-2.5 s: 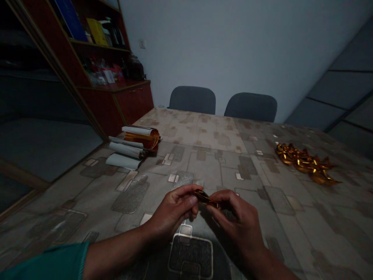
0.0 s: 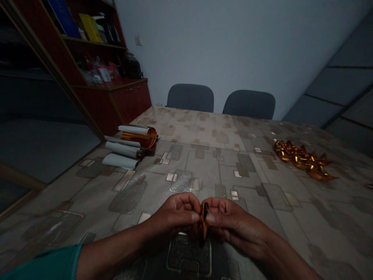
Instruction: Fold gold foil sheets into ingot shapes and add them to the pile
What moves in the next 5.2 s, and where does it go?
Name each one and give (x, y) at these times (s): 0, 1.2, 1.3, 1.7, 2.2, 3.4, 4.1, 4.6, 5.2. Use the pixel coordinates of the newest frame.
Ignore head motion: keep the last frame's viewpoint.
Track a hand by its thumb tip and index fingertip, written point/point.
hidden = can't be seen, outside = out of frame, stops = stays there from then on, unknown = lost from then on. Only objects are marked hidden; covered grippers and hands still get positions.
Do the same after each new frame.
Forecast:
gold foil ingot: (203, 222) (203, 233) (203, 232) (202, 228) (201, 223) (204, 222) (204, 199) (202, 195) (200, 199)
left hand: (202, 217)/(196, 214) (204, 230)/(195, 220) (204, 229)/(195, 219) (205, 224)/(195, 217) (204, 219)/(201, 207) (205, 219)/(206, 205) (200, 200)/(194, 191) (201, 202)/(200, 189) (202, 202)/(198, 195)
right hand: (206, 222)/(201, 215) (208, 221)/(206, 229) (207, 222)/(207, 230) (205, 218)/(209, 225) (205, 215)/(205, 218) (205, 207)/(208, 215) (202, 208)/(206, 195) (207, 202)/(206, 201) (206, 205)/(202, 207)

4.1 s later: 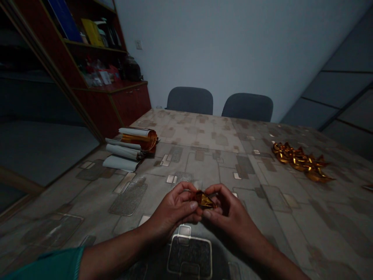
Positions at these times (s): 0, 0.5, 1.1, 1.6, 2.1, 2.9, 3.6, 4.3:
gold foil ingot: (204, 201) (202, 197) (201, 201) (202, 204) (203, 204) (202, 198) (202, 202) (205, 217)
left hand: (201, 202)/(194, 193) (202, 204)/(200, 191) (202, 204)/(199, 197) (200, 212)/(202, 203) (200, 209)/(204, 203) (200, 199)/(195, 191) (199, 202)/(201, 195) (201, 212)/(207, 203)
right hand: (203, 210)/(207, 197) (208, 204)/(206, 203) (206, 207)/(202, 209) (210, 204)/(210, 205) (211, 203)/(210, 203) (205, 207)/(206, 202) (200, 222)/(198, 214) (211, 209)/(206, 204)

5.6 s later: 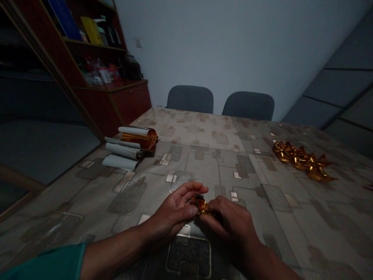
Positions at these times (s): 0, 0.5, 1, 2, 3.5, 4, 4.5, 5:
gold foil ingot: (201, 205) (202, 200) (200, 199) (201, 201) (199, 201) (200, 199) (200, 195) (209, 190)
left hand: (198, 209)/(200, 187) (199, 203)/(202, 200) (200, 205)/(206, 203) (199, 204)/(194, 196) (202, 211)/(197, 192) (200, 207)/(202, 204) (198, 200)/(200, 197) (199, 203)/(200, 197)
right hand: (203, 215)/(204, 217) (205, 211)/(204, 212) (202, 217)/(200, 210) (206, 209)/(205, 205) (205, 209)/(201, 206) (205, 211)/(202, 211) (205, 207)/(208, 185) (207, 197)/(206, 190)

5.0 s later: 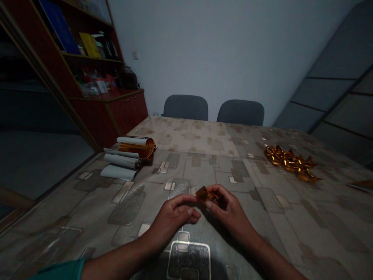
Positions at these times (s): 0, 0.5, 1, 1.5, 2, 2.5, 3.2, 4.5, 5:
gold foil ingot: (206, 195) (243, 173) (277, 178) (324, 179) (326, 178) (312, 176) stops
gold foil sheet with white back: hidden hidden hidden hidden hidden hidden hidden (115, 148) (95, 140)
left hand: (198, 209)/(198, 203) (197, 208)/(198, 206) (196, 208)/(197, 208) (197, 207)/(199, 210) (195, 208)/(196, 214) (194, 208)/(196, 214) (196, 209)/(200, 214) (119, 147)/(119, 146) (97, 129)/(83, 138)
right hand: (205, 203)/(204, 195) (240, 175)/(240, 173) (274, 179)/(274, 178) (326, 181)/(329, 181) (319, 177)/(319, 179) (314, 171)/(324, 169) (281, 170)/(274, 170) (209, 198)/(206, 205) (209, 197)/(206, 205)

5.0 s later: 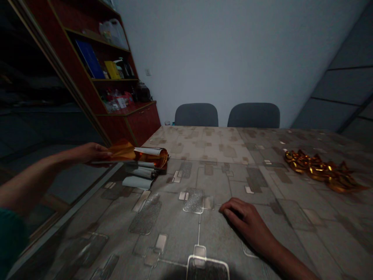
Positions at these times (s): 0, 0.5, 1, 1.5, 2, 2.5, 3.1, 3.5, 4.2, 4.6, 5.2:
gold foil sheet with white back: (118, 153) (213, 202) (220, 211) (226, 223) (227, 223) (232, 226) stops
left hand: (119, 143)/(108, 152) (211, 215)/(211, 219) (208, 229)/(216, 223) (207, 228)/(209, 230) (210, 225)/(214, 212) (218, 263)/(232, 234) outside/(237, 237) outside/(236, 240) outside/(236, 240) outside/(235, 242) outside/(237, 239)
right hand: (225, 209)/(221, 218) (231, 218)/(228, 192) (245, 227)/(225, 221) (250, 241)/(253, 258) (242, 222)/(245, 231) (242, 224)/(247, 229) (242, 220)/(247, 229) (243, 220)/(248, 227) (241, 219)/(248, 224) (241, 216)/(248, 221) (237, 265)/(221, 239)

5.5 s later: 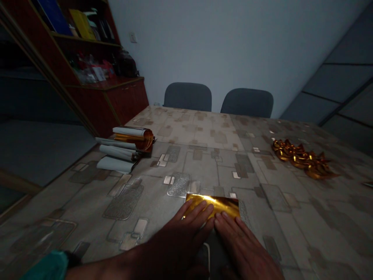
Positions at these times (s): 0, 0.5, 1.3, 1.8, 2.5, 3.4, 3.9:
gold foil sheet with white back: (213, 207) (212, 207) (213, 210) (203, 205) (203, 201) (208, 200) (209, 205)
left hand: (200, 269)/(220, 220) (182, 268)/(202, 221) (185, 227)/(196, 221) (192, 213)/(193, 216) (199, 212)/(201, 208) (194, 209)/(193, 211) (187, 210)/(187, 215)
right hand: (233, 261)/(215, 223) (236, 251)/(220, 224) (234, 229)/(229, 221) (206, 216)/(205, 215) (205, 210)/(204, 211) (221, 210)/(215, 206) (214, 220)/(212, 226)

